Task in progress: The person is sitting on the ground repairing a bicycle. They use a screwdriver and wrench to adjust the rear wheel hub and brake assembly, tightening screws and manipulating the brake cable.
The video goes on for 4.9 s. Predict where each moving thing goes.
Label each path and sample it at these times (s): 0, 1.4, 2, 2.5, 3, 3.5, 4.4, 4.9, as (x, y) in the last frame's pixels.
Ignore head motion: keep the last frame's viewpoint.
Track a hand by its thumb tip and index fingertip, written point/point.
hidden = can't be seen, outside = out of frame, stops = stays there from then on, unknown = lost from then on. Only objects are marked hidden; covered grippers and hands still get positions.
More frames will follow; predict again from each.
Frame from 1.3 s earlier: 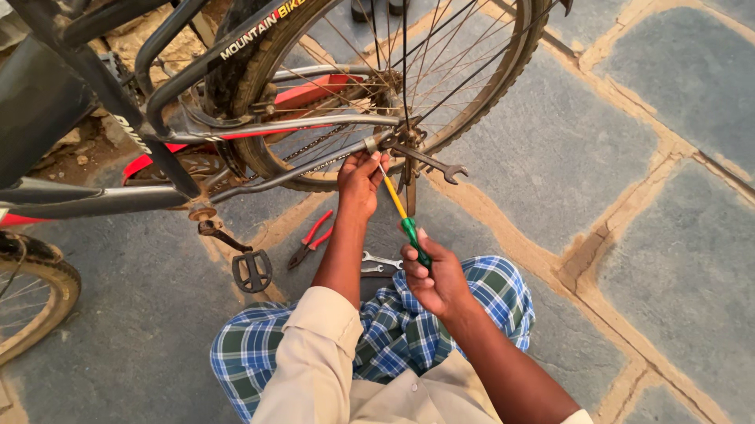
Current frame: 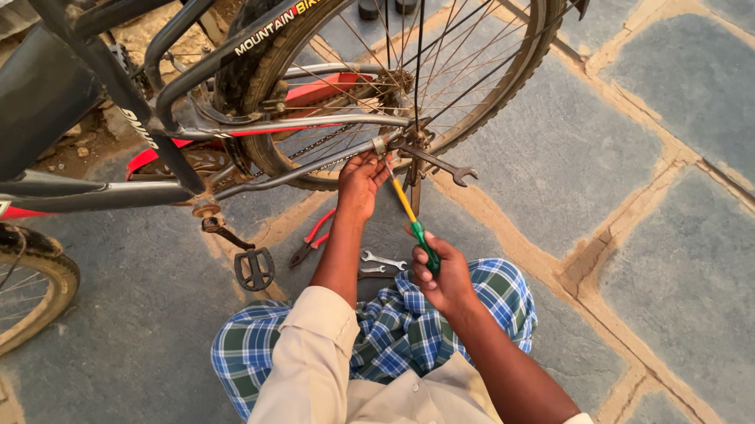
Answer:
green and yellow screwdriver: (414, 223) (414, 218) (412, 220) (415, 210) (418, 218) (420, 219) (395, 275) (407, 271)
left hand: (374, 161)/(376, 151) (375, 160)/(376, 151) (379, 159)/(376, 151) (371, 160)/(375, 151) (369, 154)/(368, 139) (367, 154)/(367, 140) (374, 217)/(347, 209) (382, 161)/(375, 131)
right hand: (430, 235)/(409, 228) (429, 227)/(419, 216) (428, 225)/(421, 214) (422, 235)/(418, 214) (422, 228)/(418, 216) (416, 232)/(426, 210) (395, 285)/(394, 275) (410, 225)/(409, 212)

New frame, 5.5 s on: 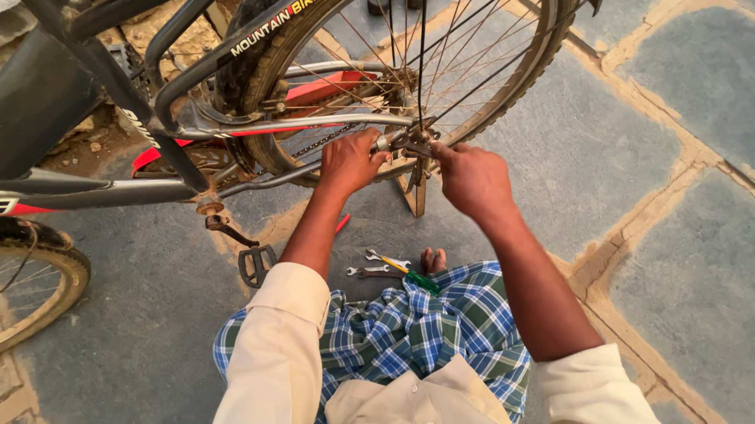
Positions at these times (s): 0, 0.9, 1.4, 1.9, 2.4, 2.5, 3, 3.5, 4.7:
long grey open-ended wrench: (434, 155) (418, 171) (414, 173) (414, 173) (414, 174) (413, 183) (411, 237) (421, 173) (422, 164)
right hand: (442, 163)/(429, 146) (420, 186)/(409, 155) (418, 187)/(408, 157) (419, 188)/(410, 159) (416, 192)/(409, 166) (413, 199)/(407, 173) (406, 238)/(407, 226) (419, 189)/(417, 166) (429, 178)/(410, 152)

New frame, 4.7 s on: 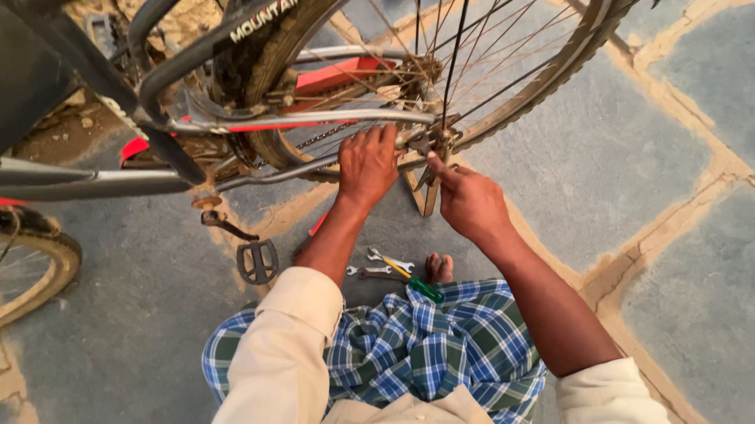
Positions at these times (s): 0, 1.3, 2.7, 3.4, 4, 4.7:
long grey open-ended wrench: (439, 167) (444, 172) (423, 237) (418, 232) (425, 234) (425, 234)
right hand: (445, 183)/(427, 154) (443, 190)/(428, 158) (420, 242)/(416, 233) (425, 238)/(422, 232) (377, 278)/(373, 276) (370, 282)/(360, 275)

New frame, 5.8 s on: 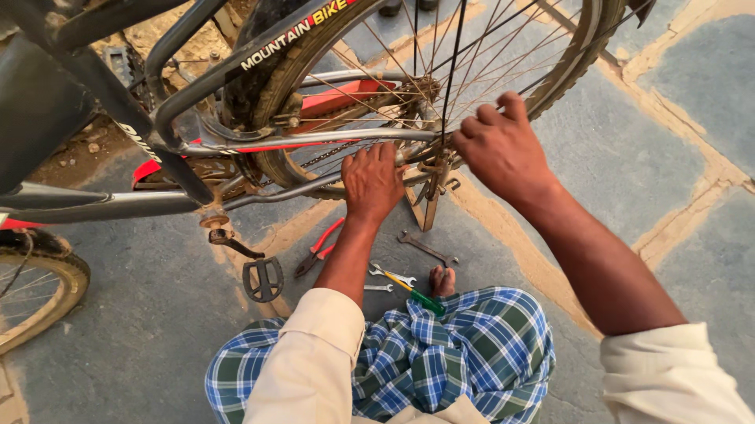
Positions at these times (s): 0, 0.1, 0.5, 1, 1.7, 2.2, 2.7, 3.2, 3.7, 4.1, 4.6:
dark rusty open-ended wrench: (486, 132) (477, 136) (454, 158) (501, 146) (453, 204) (439, 244) (433, 213) (489, 136) (451, 137) (465, 138) (472, 142)
right hand: (469, 142)/(463, 142) (461, 145)/(461, 145) (449, 159)/(459, 152) (498, 140)/(494, 136) (453, 193)/(452, 187) (433, 239)/(427, 229) (432, 216)/(426, 208) (500, 123)/(485, 132) (463, 140)/(471, 143) (471, 137)/(471, 136) (482, 131)/(474, 132)

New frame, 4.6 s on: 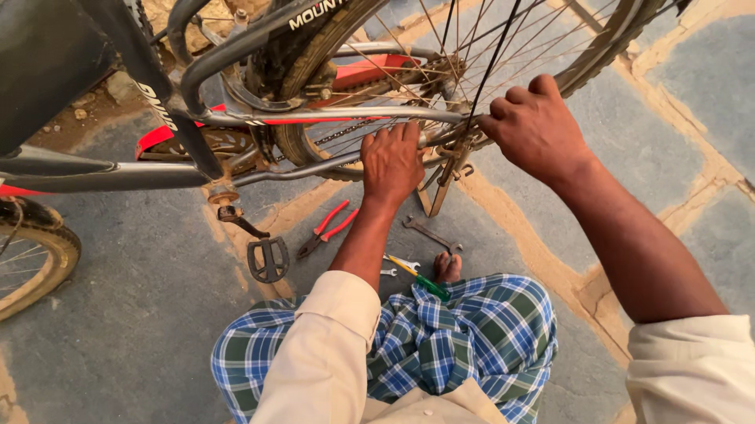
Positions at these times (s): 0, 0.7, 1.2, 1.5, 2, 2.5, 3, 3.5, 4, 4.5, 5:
dark rusty open-ended wrench: (491, 131) (499, 132) (509, 128) (510, 125) (522, 125) (513, 119) (504, 124) (486, 125) (472, 131) (519, 109) (448, 190)
right hand: (502, 120)/(493, 121) (505, 127)/(504, 129) (517, 124)/(514, 119) (524, 122)/(519, 114) (546, 123)/(551, 119) (533, 118)/(514, 115) (519, 119)/(517, 119) (501, 125)/(494, 119) (485, 128)/(481, 121) (536, 99)/(535, 96) (447, 188)/(446, 167)

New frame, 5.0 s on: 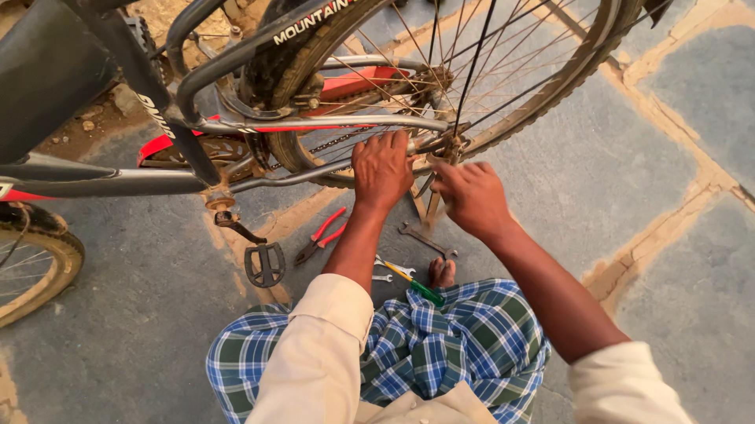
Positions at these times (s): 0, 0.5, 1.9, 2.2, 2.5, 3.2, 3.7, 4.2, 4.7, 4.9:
dark rusty open-ended wrench: (438, 194) (415, 169) (413, 168) (408, 171) (408, 170) (403, 177) (402, 178) (403, 180) (407, 175) (411, 175)
left hand: (412, 156)/(401, 145) (407, 156)/(400, 146) (354, 175)/(337, 138) (346, 171)/(334, 134) (346, 172)/(334, 141) (353, 162)/(333, 151) (347, 181)/(339, 146) (358, 160)/(336, 151) (390, 189)/(345, 146) (402, 184)/(353, 146)
right hand: (437, 193)/(435, 172) (431, 156)/(421, 132) (428, 152)/(420, 141) (425, 157)/(415, 144) (426, 155)/(416, 145) (425, 161)/(414, 152) (423, 159)/(415, 155) (425, 165)/(413, 155) stops

